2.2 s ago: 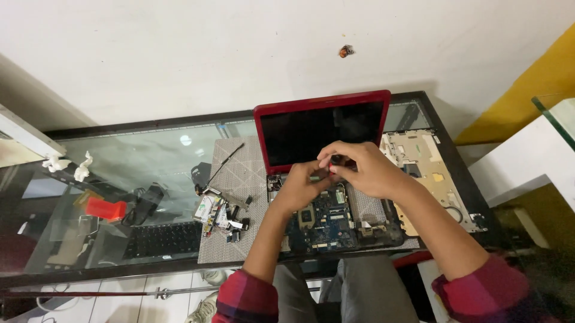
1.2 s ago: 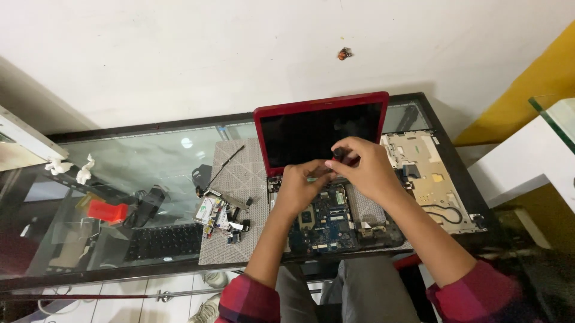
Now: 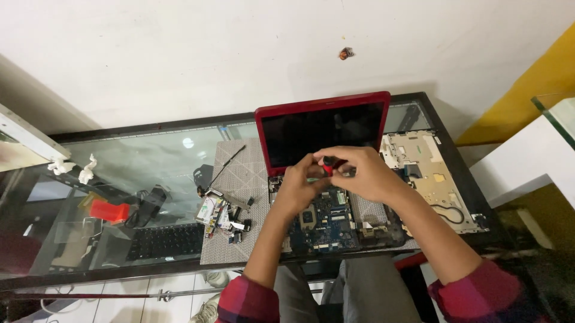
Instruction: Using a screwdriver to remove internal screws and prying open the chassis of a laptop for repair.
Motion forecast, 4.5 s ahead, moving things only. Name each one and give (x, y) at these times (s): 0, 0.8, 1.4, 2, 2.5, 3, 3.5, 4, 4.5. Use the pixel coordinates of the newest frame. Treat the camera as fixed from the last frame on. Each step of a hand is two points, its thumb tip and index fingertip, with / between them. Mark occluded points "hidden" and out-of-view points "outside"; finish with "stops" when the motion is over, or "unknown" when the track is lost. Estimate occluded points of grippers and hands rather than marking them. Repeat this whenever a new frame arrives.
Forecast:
red and black screwdriver: (328, 168) (329, 163) (331, 158) (331, 159) (337, 158) (343, 161) (335, 162) (338, 164) (334, 172)
left hand: (335, 183)/(329, 165) (335, 175)/(328, 166) (335, 176)/(331, 170) (333, 173)/(320, 173) (343, 178)/(333, 170) (341, 179)/(338, 168) (341, 180)/(340, 173) (342, 182)/(340, 179) (344, 182)/(333, 175)
right hand: (333, 174)/(315, 155) (334, 163)/(325, 141) (331, 163)/(329, 140) (326, 169)/(324, 152) (334, 163)/(329, 144) (328, 165)/(332, 149) (331, 170)/(324, 150) (334, 170)/(319, 155) (334, 168)/(329, 155)

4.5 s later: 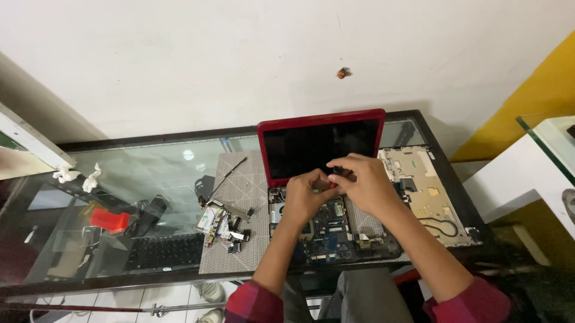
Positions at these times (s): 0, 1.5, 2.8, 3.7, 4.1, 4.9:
red and black screwdriver: (332, 182) (330, 174) (329, 170) (329, 178) stops
right hand: (333, 179)/(327, 166) (334, 173)/(323, 160) (331, 172)/(328, 158) (330, 173)/(322, 170) (321, 179)/(324, 171) (328, 175)/(319, 166)

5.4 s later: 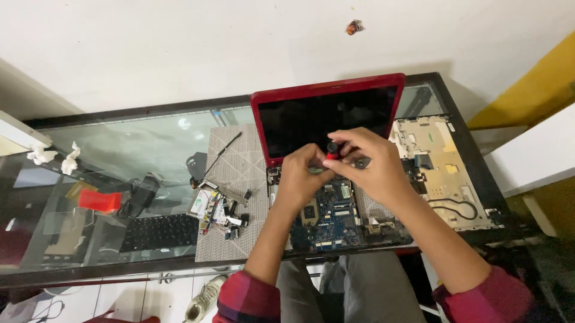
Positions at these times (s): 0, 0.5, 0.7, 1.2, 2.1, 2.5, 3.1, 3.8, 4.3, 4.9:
red and black screwdriver: (331, 155) (370, 157) (371, 162) (385, 162) (381, 172) (381, 171) (389, 165) (372, 162) (365, 164) (356, 161)
left hand: (340, 172)/(328, 164) (340, 230)/(332, 200) (341, 248)/(338, 207) (344, 244)/(352, 230) (343, 243)/(360, 214) (330, 232)/(345, 223) (327, 242)/(334, 223) (331, 210)/(332, 195) (332, 210)/(333, 195) (339, 189)/(343, 173)
right hand: (329, 162)/(327, 140) (377, 143)/(378, 133) (381, 147)/(382, 141) (398, 150)/(398, 145) (406, 165)/(404, 166) (404, 165)/(401, 166) (416, 162)/(412, 163) (387, 155)/(387, 150) (379, 155)/(378, 148) (360, 155)/(356, 143)

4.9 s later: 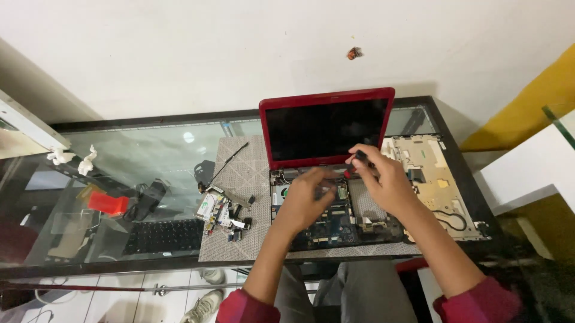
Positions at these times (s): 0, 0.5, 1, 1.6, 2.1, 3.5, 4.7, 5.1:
red and black screwdriver: (351, 168) (345, 154) (358, 155) (365, 174) (359, 164) (353, 161) (343, 162) (359, 161)
left hand: (335, 194)/(339, 179) (350, 164)/(348, 146) (364, 175)/(355, 160) (357, 182)/(361, 173) (356, 178)/(354, 167) (357, 176)/(348, 169) (355, 174)/(343, 169) (357, 172)/(364, 162)
right hand: (355, 163)/(351, 151) (346, 152)/(339, 143) (358, 153)/(356, 142) (373, 162)/(372, 154) (363, 153)/(363, 145) (350, 156)/(344, 146) (349, 163)/(347, 150) (362, 156)/(362, 147)

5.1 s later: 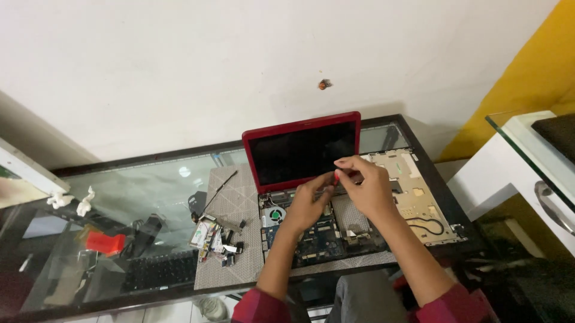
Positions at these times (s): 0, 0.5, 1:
red and black screwdriver: (336, 178) (331, 178) (323, 187)
right hand: (337, 173)/(336, 165) (330, 180)/(334, 182) (322, 187)/(321, 179)

